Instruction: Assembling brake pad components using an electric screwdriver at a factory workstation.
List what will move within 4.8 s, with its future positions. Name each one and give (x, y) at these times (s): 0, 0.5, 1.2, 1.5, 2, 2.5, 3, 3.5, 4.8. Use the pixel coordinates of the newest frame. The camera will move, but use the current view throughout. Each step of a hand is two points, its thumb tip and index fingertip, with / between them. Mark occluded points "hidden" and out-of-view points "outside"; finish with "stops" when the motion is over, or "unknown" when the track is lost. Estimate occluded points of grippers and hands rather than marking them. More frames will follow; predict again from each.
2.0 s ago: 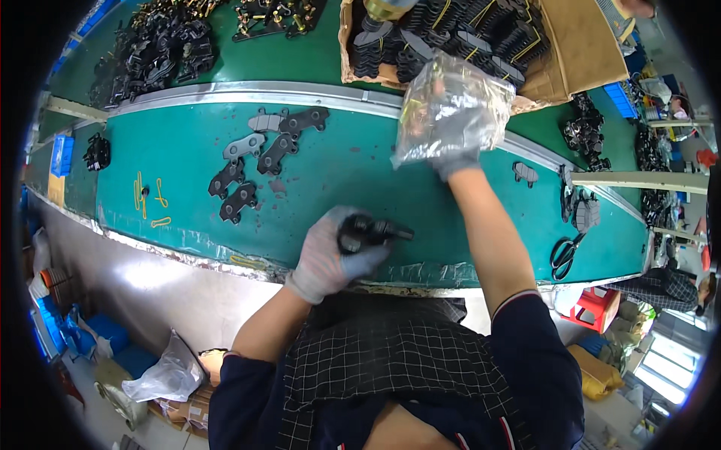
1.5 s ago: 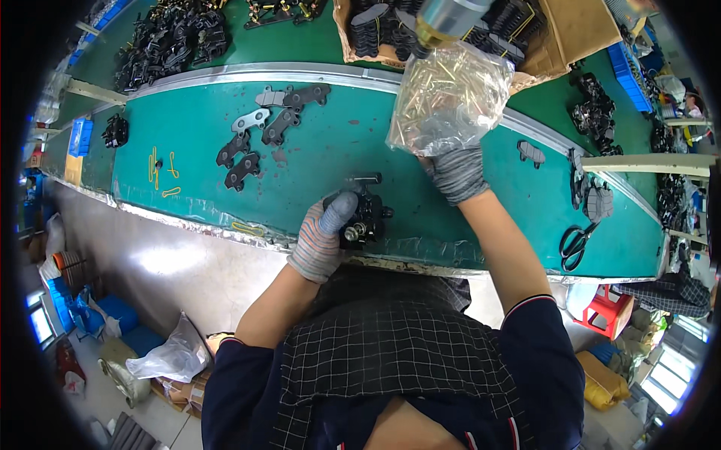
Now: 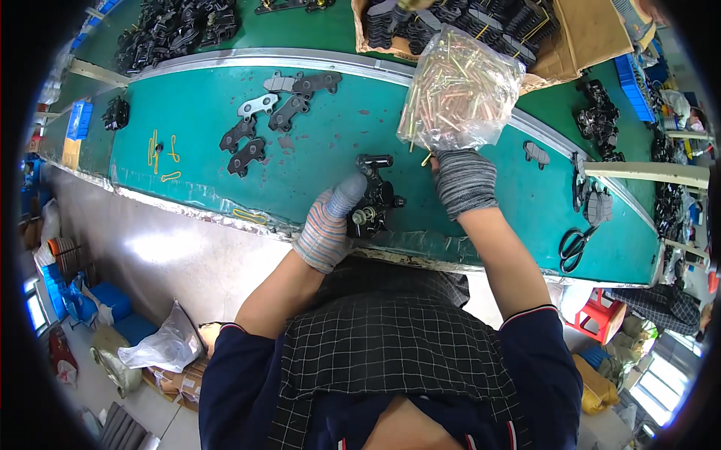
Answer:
silver power screwdriver: (415, 3) (415, 3) (415, 3) (415, 3) (415, 3) (501, 65) (513, 110) (556, 140) (549, 46)
black brake caliper: (374, 202) (403, 188) (403, 184) (402, 184) (381, 177) (377, 163) (393, 187) (394, 172) (270, 54)
brass pin: hidden (430, 176) (407, 172) (409, 172) (382, 166) (376, 149) (391, 168) hidden hidden
brass pin: hidden hidden (444, 182) (410, 205) (389, 202) (387, 185) (399, 208) (403, 193) hidden
left hand: (355, 174)/(382, 183) (387, 154)/(412, 153) (379, 143)/(416, 152) (376, 143)/(415, 145) (354, 138)/(392, 142) (338, 122)/(385, 136) (362, 136)/(410, 157) (362, 131)/(402, 148) (241, 37)/(272, 40)
right hand: (433, 157)/(437, 150) (438, 178)/(446, 165) (433, 188)/(433, 172) (411, 224)/(425, 213) (552, 69)/(582, 18) (480, 59)/(421, 6) (492, 139)/(452, 67) (564, 197)/(505, 38) (530, 75)/(522, 24)

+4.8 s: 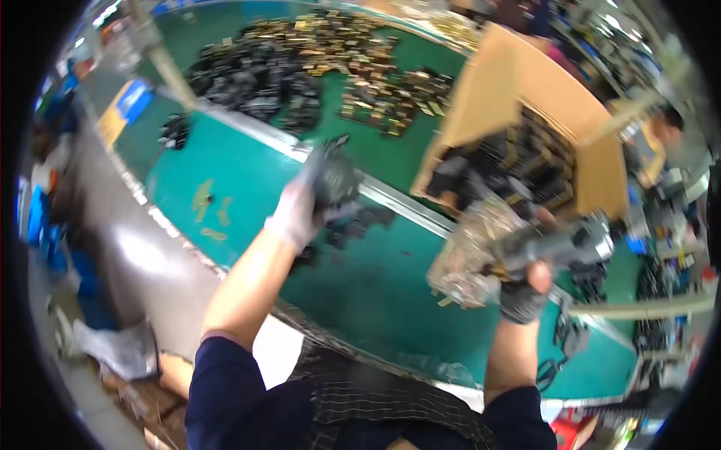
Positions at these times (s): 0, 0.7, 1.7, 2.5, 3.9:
silver power screwdriver: (552, 247) (510, 194) (524, 202) stops
black brake caliper: (335, 174) (296, 91) hidden hidden hidden
left hand: (317, 150)/(338, 159) (294, 118)/(292, 89) (385, 253)/(393, 220) (423, 331)/(430, 316) (421, 333)/(429, 320)
right hand: (533, 266)/(539, 208) (508, 228)/(521, 184) (466, 282)/(480, 261) (541, 302)/(547, 293) (522, 323)/(531, 306)

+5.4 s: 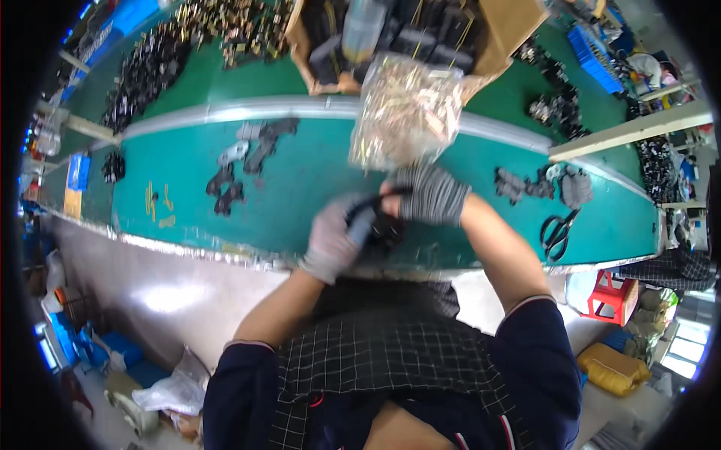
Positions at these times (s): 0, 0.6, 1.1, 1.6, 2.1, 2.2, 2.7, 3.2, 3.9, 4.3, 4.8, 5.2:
black brake caliper: (381, 223) (365, 213) (366, 212) (393, 198) (390, 191) (390, 191) (390, 191) (390, 191) (390, 191) (397, 193) (379, 211) (371, 194)
gray brake pad pair: (509, 184) (509, 184) (509, 184) (509, 186) (509, 194) (511, 201) (501, 206) (384, 242) (389, 224) (424, 168) (430, 207) (379, 213)
left hand: (374, 217)/(372, 195) (339, 206)/(338, 198) (341, 211)/(340, 190) (373, 223)/(380, 187) (379, 237)/(380, 211) (373, 244)/(370, 219) (374, 251)/(371, 232) (372, 246)/(369, 227) (366, 235)/(369, 211) (385, 206)/(392, 175) (382, 221)/(380, 184) (334, 214)/(334, 184)
right hand: (392, 206)/(389, 193) (388, 213)/(388, 199) (378, 205)/(384, 197) (516, 193)/(522, 178) (501, 206)/(505, 185) (503, 207)/(508, 188) (501, 208)/(505, 199) (402, 246)/(400, 227) (405, 233)/(411, 216) (434, 187)/(440, 178) (441, 226)/(444, 217) (400, 224)/(405, 205)

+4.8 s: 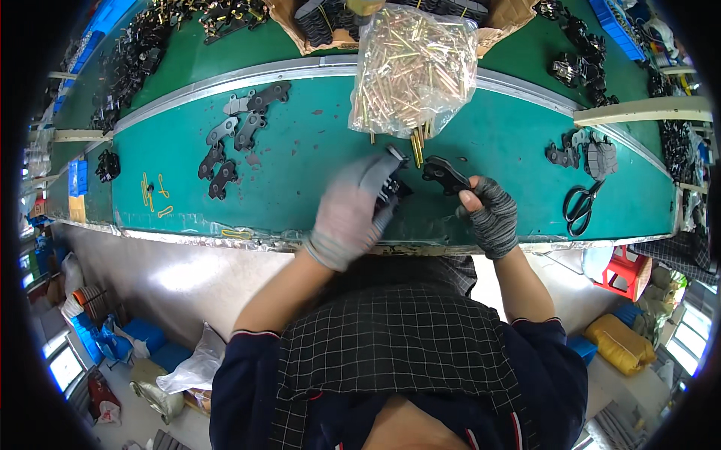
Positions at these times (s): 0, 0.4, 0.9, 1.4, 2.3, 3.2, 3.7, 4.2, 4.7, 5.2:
silver power screwdriver: (365, 6) (365, 6) (365, 6) (365, 6) (365, 6) (365, 6) outside (486, 53) (521, 101) (542, 122)
black brake caliper: (389, 182) (378, 163) (377, 159) (373, 142) (376, 196) (360, 177) (315, 183) (354, 180) (370, 200) (358, 175)
gray brake pad pair: (447, 177) (385, 190) (368, 179) hidden hidden hidden hidden hidden hidden hidden
brass pin: hidden hidden hidden hidden (392, 182) (359, 166) (301, 182) (351, 165) (369, 183) (354, 162)
brass pin: hidden hidden hidden hidden hidden hidden (311, 210) (365, 200) (381, 224) (372, 197)
left hand: (392, 193)/(388, 152) (337, 188)/(334, 155) (350, 187)/(349, 167) (373, 156)/(361, 118) (341, 156)/(386, 161) (332, 142)/(375, 141) (289, 157)/(322, 155) (311, 147)/(359, 144) (331, 157)/(385, 168) (317, 143)/(363, 155)
right hand: (459, 197)/(462, 186) (413, 196)/(418, 175) (396, 188)/(397, 169) (425, 145)/(433, 134) (407, 185)/(409, 170) (381, 224)/(381, 196) outside (427, 77)/(381, 11) (417, 168)/(377, 60) (414, 209)/(350, 38)

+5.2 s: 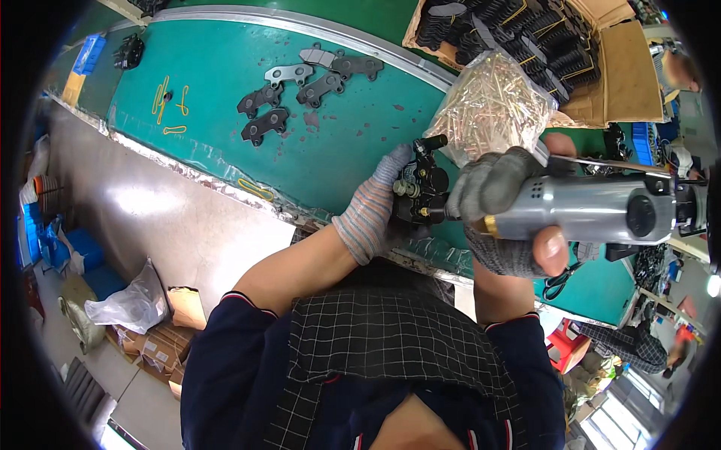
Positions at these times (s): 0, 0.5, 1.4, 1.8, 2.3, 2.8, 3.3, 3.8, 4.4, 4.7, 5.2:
silver power screwdriver: (580, 209) (574, 245) outside stops
black brake caliper: (421, 187) (425, 199) (234, 15) hidden hidden hidden hidden hidden hidden hidden hidden
black brake caliper: hidden hidden (596, 167) (568, 182) (441, 185) (473, 192) (473, 192) (473, 192) (473, 192) (468, 184) (458, 159)
dark brake pad: (320, 89) (320, 89) (320, 89) (320, 89) (320, 89) (320, 89) (342, 176) (422, 237) (471, 212) (462, 205) hidden
dark brake pad: (566, 233) (566, 233) (566, 233) (566, 233) (566, 233) (548, 231) (530, 214) (450, 244) (491, 216) (480, 205) hidden
left hand: (400, 140)/(425, 169) (410, 154)/(440, 167) (222, 5)/outside outside (430, 207)/(458, 183) (421, 180)/(422, 150) (350, 182)/(351, 167) (418, 238)/(426, 219) (446, 223)/(456, 208) (440, 208)/(451, 197) (449, 175)/(464, 159)
right hand: (562, 261)/(561, 114) (534, 280)/(532, 180) (596, 167)/(609, 155) (566, 187)/(579, 169) (516, 223)/(521, 207) (540, 241)/(546, 229) (522, 225)/(529, 217) (439, 249)/(447, 228) (483, 219)/(493, 203) (469, 215)/(474, 197) (468, 177)/(463, 173)

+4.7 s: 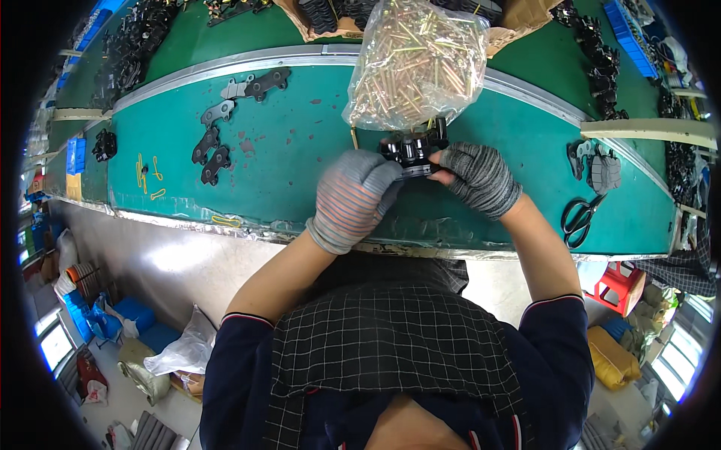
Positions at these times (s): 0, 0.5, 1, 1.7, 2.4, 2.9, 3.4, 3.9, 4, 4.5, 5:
silver power screwdriver: outside outside outside outside outside outside outside outside outside (306, 9) (351, 97)
black brake caliper: (411, 147) (383, 127) (260, 194) (266, 208) (296, 188) (310, 186) (272, 180) (310, 173) (315, 166) (312, 168) (321, 186)
brass pin: hidden hidden hidden (381, 157) (331, 127) (300, 147) (271, 167) (312, 161) (312, 152) (314, 152) (324, 169)
brass pin: (355, 138) (355, 138) (355, 138) (355, 138) (355, 138) (355, 138) (310, 168) (336, 191) (331, 186) (334, 186) (347, 211)
left hand: (393, 183)/(393, 168) (388, 146)/(390, 124) (260, 189)/(269, 165) (228, 178)/(276, 164) (255, 160)/(296, 145) (278, 154)/(324, 149) (231, 157)/(272, 142) (276, 135)/(316, 125) (282, 134)/(320, 129) (275, 136)/(327, 134) (285, 143)/(342, 142)
right hand: (433, 179)/(430, 158) (408, 140)/(408, 137) (397, 136)/(398, 124) (389, 154)/(379, 131) (340, 154)/(338, 138) (336, 190)/(324, 170) (323, 167)/(309, 155) (344, 199)/(328, 175) (389, 54)/outside (247, 85)/(247, 7) (310, 164)/(297, 53)

